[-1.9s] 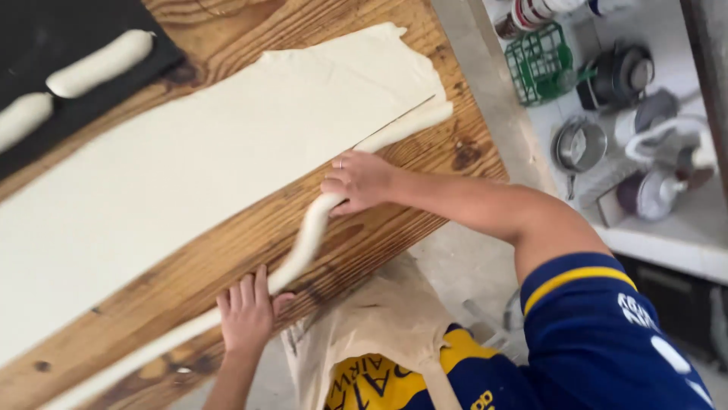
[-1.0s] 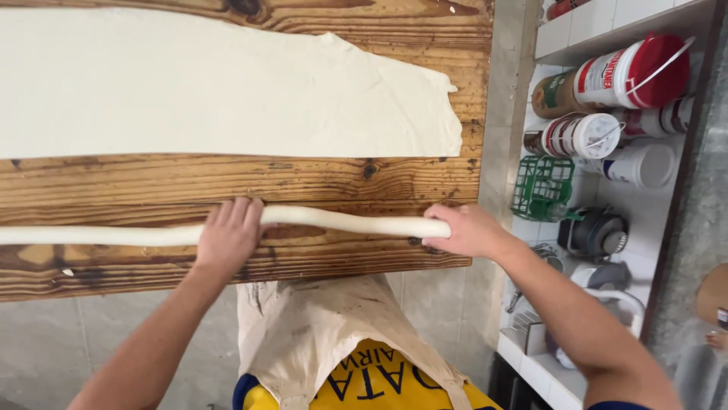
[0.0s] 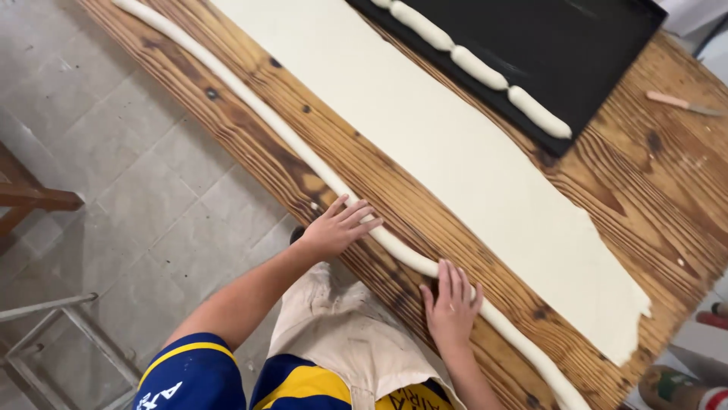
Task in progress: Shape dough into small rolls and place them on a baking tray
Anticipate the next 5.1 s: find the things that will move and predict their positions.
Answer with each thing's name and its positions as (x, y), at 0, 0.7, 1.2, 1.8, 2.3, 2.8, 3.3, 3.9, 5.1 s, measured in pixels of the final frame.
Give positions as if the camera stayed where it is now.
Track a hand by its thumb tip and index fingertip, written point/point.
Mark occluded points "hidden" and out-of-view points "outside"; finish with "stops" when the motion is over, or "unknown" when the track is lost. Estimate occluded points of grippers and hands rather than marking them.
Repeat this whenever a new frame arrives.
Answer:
long dough rope: (341, 191) (274, 126) (241, 93) (185, 38) (200, 51) (261, 114) (294, 142) (327, 167) (384, 213)
left hand: (363, 237)/(380, 220) (215, 125)/(218, 97) (154, 34)/(151, 6) (107, 18)/outside (100, 11)/outside (172, 77)/(191, 50) (269, 151)/(287, 121) (338, 214)/(359, 185) (437, 266)/(461, 230)
right hand: (422, 289)/(442, 265) (219, 145)/(233, 114) (179, 63)/(183, 33) (110, 11)/outside (161, 54)/(180, 36) (222, 112)/(240, 93) (311, 161)/(333, 143) (364, 213)/(386, 193) (465, 275)/(490, 256)

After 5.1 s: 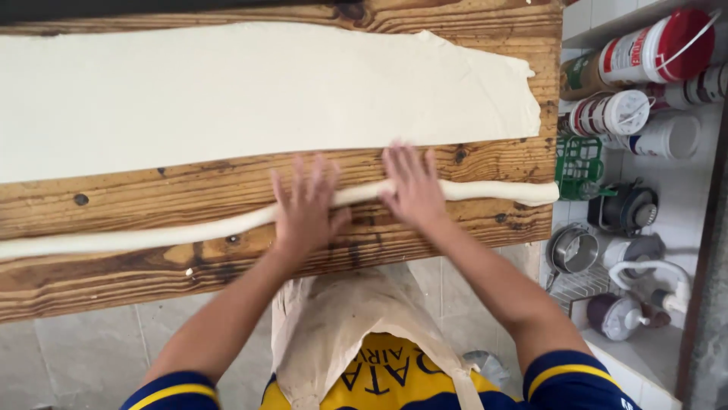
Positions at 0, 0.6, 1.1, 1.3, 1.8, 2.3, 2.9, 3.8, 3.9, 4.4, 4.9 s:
long dough rope: (262, 216) (295, 195) (348, 224) (368, 213) (394, 194) (374, 209) (398, 205) (408, 185) (404, 174) (406, 171) (412, 184)
left hand: (350, 210)/(337, 162) (304, 200)/(291, 159) (417, 226)/(412, 198) (439, 212)/(437, 195) (522, 161)/(518, 126) (444, 206)/(449, 177) (446, 203)/(438, 174) (577, 143)/(568, 138) (559, 149)/(548, 140) (550, 176)/(534, 172) (566, 196)/(549, 187)
right hand: (377, 190)/(382, 151) (434, 168)/(445, 129) (504, 196)/(505, 175) (538, 205)/(540, 180) (548, 150)/(566, 120) (560, 179)/(567, 149) (622, 161)/(608, 137) (578, 146)/(560, 128) (576, 152)/(559, 135) (567, 160)/(557, 142) (545, 136)/(538, 116)

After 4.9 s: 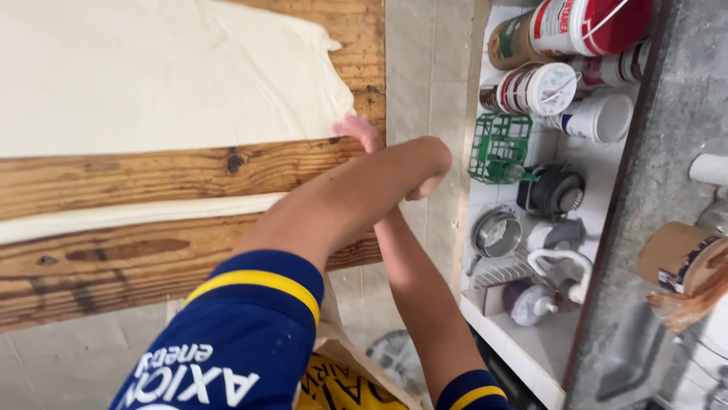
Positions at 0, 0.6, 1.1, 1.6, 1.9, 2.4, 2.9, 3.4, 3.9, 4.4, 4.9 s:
long dough rope: (159, 211) (149, 197) (91, 219) outside outside outside outside (28, 168) outside outside outside
curved twisted dough piece: hidden hidden (465, 232) (247, 359) (65, 354) (34, 316) outside stops
left hand: (402, 223)/(392, 206) (426, 251)/(429, 233) (455, 237)/(465, 217) (219, 406)/(234, 365) outside outside outside outside unknown
right hand: (346, 154)/(346, 123) (359, 212)/(358, 169) (364, 154)/(365, 120) (334, 256)/(345, 234) (237, 248)/(256, 234) outside outside outside outside outside outside

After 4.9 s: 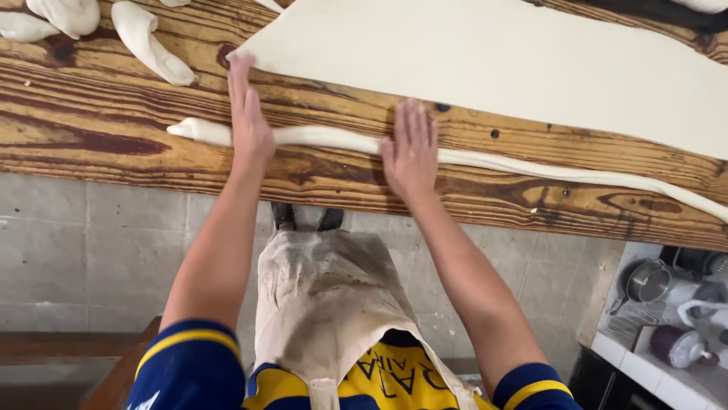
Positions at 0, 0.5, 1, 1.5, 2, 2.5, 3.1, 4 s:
long dough rope: (466, 158) (463, 175) (470, 172) (517, 173) (498, 165) (504, 158) (507, 157) (498, 166)
left hand: (248, 90)/(249, 53) (232, 74)/(209, 26) (250, 93)/(236, 58) (317, 191)/(314, 159) (292, 167)/(291, 146) (299, 188)/(295, 166) (318, 178)/(308, 137) (404, 203)/(405, 169)
right hand: (384, 139)/(402, 105) (383, 176)/(390, 144) (386, 188)/(386, 157) (424, 198)/(428, 173) (453, 190)/(458, 169) (461, 190)/(468, 170) stops

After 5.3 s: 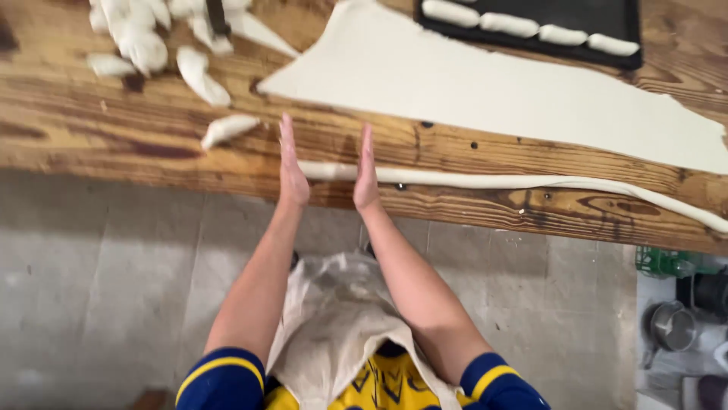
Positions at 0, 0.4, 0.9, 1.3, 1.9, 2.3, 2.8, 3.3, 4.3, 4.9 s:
long dough rope: (512, 182) (499, 185) (514, 183) (535, 181) (513, 157) (508, 168) (510, 153) (515, 162) (516, 168) (616, 172)
left hand: (285, 149)/(286, 119) (291, 145)/(298, 120) (391, 153)/(395, 132) (399, 143)/(399, 120) (417, 130)/(411, 99) (402, 125)/(401, 109) (411, 118)/(415, 91) (409, 155)/(411, 133) (408, 118)/(406, 94) (396, 133)/(404, 116)
right hand: (366, 152)/(368, 128) (371, 153)/(372, 130) (462, 160)/(459, 138) (471, 144)/(458, 120) (446, 135)/(435, 117) (461, 129)/(449, 113) (447, 131)/(438, 112) (456, 150)/(440, 134) (448, 124)/(444, 104) (446, 133)/(440, 116)

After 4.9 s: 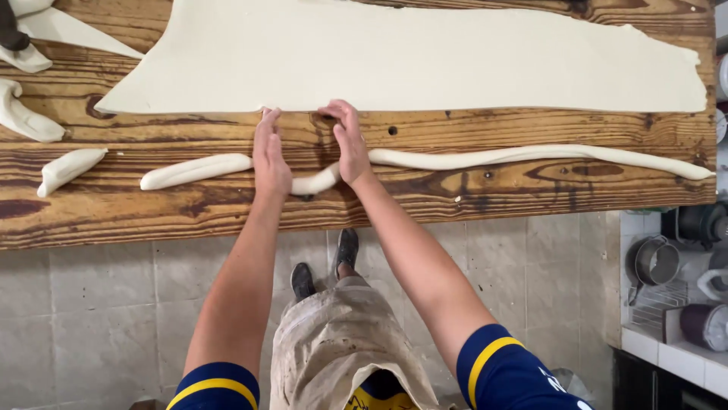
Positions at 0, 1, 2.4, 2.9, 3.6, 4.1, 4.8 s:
long dough rope: (540, 151) (592, 154) (564, 152) (566, 141) (565, 161) (561, 147) (550, 143)
left hand: (271, 139)/(282, 113) (444, 166)/(444, 134) (485, 127)/(482, 112) (502, 125)/(497, 90) (486, 164)/(482, 134) (490, 122)/(490, 97) (486, 107)/(480, 78)
right hand: (336, 127)/(329, 104) (457, 196)/(445, 177) (537, 128)/(517, 112) (534, 119)/(510, 103) (533, 157)/(510, 141) (537, 116)/(518, 99) (532, 108)/(514, 91)

